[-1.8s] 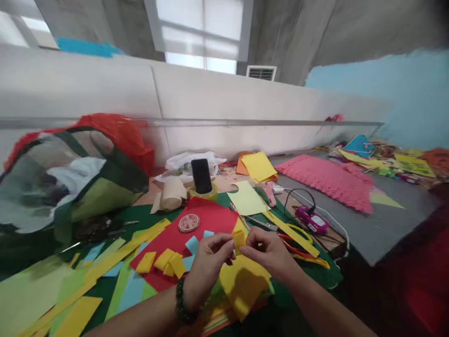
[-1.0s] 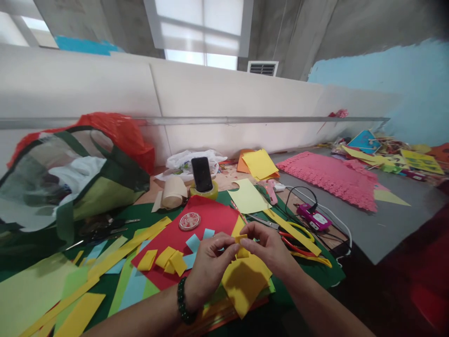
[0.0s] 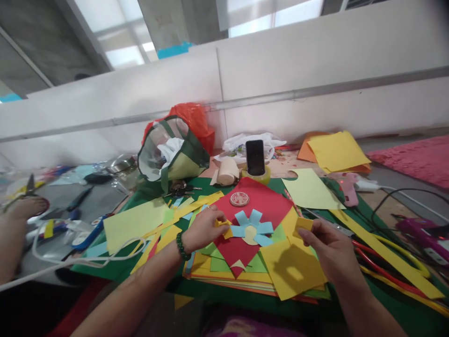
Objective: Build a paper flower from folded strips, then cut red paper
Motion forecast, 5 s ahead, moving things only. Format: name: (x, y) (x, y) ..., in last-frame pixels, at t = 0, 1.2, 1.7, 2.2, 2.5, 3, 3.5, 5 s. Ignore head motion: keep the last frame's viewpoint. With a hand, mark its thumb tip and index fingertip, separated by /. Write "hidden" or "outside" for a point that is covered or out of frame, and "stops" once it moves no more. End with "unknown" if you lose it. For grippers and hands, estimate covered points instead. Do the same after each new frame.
folded yellow paper strip: (303, 227) (296, 229) (295, 231) (286, 250) (279, 268) (252, 269) (269, 261) (259, 269)
folded yellow paper strip: (227, 231) (224, 227) (214, 219) stops
left hand: (229, 225)/(224, 227) (203, 210)/(197, 209) (212, 217)/(208, 221) (281, 258)/(272, 243) (280, 268)/(273, 269) (245, 268)/(239, 274) (259, 259)/(254, 265) (255, 265)/(256, 274)
right hand: (295, 228)/(306, 239) (292, 231)/(301, 240) (292, 233)/(301, 241) (283, 250)/(292, 256) (275, 266)/(287, 278) (284, 274)/(276, 255) (294, 270)/(286, 239) (335, 192)/(341, 195)

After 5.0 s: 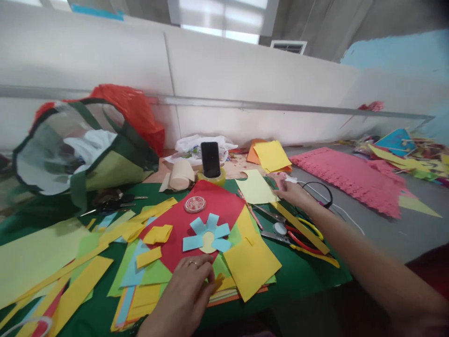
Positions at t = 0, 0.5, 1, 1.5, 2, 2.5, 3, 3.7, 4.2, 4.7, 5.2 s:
folded yellow paper strip: (218, 281) (216, 276) (216, 270) (216, 266) (217, 267) (213, 262) stops
pink hot glue gun: (280, 180) (301, 171) (257, 226) (244, 233) (240, 229) (241, 229) (237, 230) (238, 231) (239, 234) (237, 231) (255, 217)
left hand: (214, 278)/(215, 287) (211, 272)/(211, 286) (209, 272)/(211, 279) (209, 269)/(213, 276) (209, 272)/(210, 279) (207, 265)/(204, 275) (208, 272)/(210, 282) (207, 272)/(208, 280) (207, 270)/(209, 280) (208, 270)/(209, 279) (208, 268)/(207, 277)
right hand: (274, 189)/(278, 191) (282, 173)/(282, 183) (247, 239)/(236, 228) (238, 245)/(225, 239) (232, 242)/(228, 239) (234, 243)/(223, 234) (232, 242)/(219, 238) (232, 245)/(221, 238) (236, 245)/(223, 238) (236, 244)/(221, 236) (244, 227)/(232, 217)

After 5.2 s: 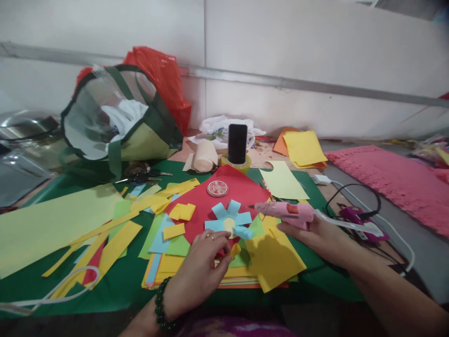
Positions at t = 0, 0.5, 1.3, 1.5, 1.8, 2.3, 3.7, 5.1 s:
folded yellow paper strip: (235, 250) (229, 235) (242, 245) (251, 257) (248, 255) (247, 224) stops
pink hot glue gun: (289, 213) (302, 190) stops
left hand: (229, 253)/(227, 261) (227, 240)/(220, 248) (240, 246)/(232, 254) (251, 256)/(243, 263) (242, 257)/(240, 232) (223, 249)/(233, 242) (221, 243)/(237, 228) (223, 241)/(239, 224)
right hand: (275, 222)/(259, 207) (294, 192)/(298, 200) (302, 236)/(294, 220) (258, 264)/(248, 228) (252, 255)/(240, 239) (252, 224)/(253, 218) (247, 224)/(245, 215) (266, 227)/(266, 231)

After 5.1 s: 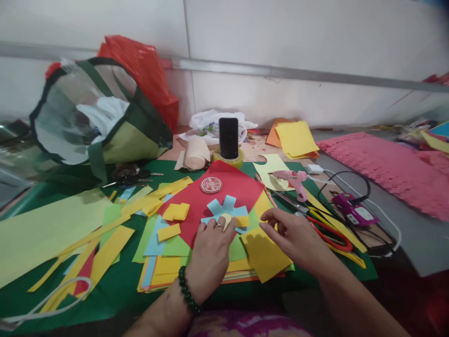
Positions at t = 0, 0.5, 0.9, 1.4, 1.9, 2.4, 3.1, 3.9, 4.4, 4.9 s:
folded yellow paper strip: (169, 232) (169, 232) (169, 232) (169, 232) (169, 232) (169, 232) (172, 231) (170, 242) (231, 245) (222, 243)
pink hot glue gun: (294, 180) (294, 180) (294, 180) (294, 180) (294, 180) (294, 180) (294, 180) (294, 180) (294, 180) (305, 171)
left hand: (219, 238)/(234, 220) (217, 239)/(233, 218) (214, 239)/(233, 218) (214, 240)/(231, 221) (216, 239)/(234, 218) (217, 238)/(234, 223) (171, 229)/(176, 220) (173, 240)/(172, 229) (233, 245)/(229, 247) (223, 238)/(223, 243)
right hand: (260, 221)/(261, 225) (257, 221)/(259, 222) (245, 220)/(249, 217) (244, 220)/(246, 216) (244, 219)/(246, 216) (248, 212)/(254, 214) (291, 234)/(294, 238) (295, 238)/(296, 246) (296, 188)/(304, 196) (294, 179)/(284, 173)

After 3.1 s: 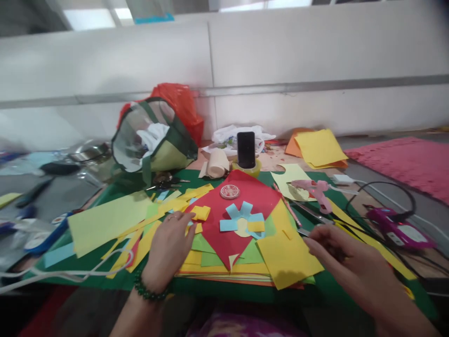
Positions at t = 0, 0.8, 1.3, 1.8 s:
folded yellow paper strip: (195, 228) (193, 236) (245, 244) (237, 243)
pink hot glue gun: (315, 190) (315, 190) (315, 190) (324, 179)
left hand: (194, 225)/(198, 219) (196, 233)/(195, 225) (247, 243)/(243, 245) (238, 238)/(237, 243)
right hand: (303, 239)/(308, 245) (307, 242)/(310, 252) (315, 197)/(326, 206) (311, 187)/(301, 182)

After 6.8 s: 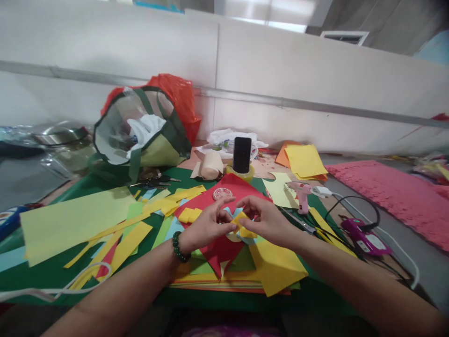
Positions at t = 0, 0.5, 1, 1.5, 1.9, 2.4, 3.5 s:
left hand: (244, 225)/(238, 200) (229, 225)/(240, 222) (229, 225)/(241, 224) (232, 228)/(239, 224) (233, 228)/(240, 224) (232, 228)/(238, 226) (215, 207)/(221, 197)
right hand: (240, 219)/(237, 211) (246, 215)/(244, 205) (246, 216)/(243, 209) (247, 218)/(244, 211) (252, 209)/(251, 203) (244, 218)/(247, 196) (243, 218)/(238, 205)

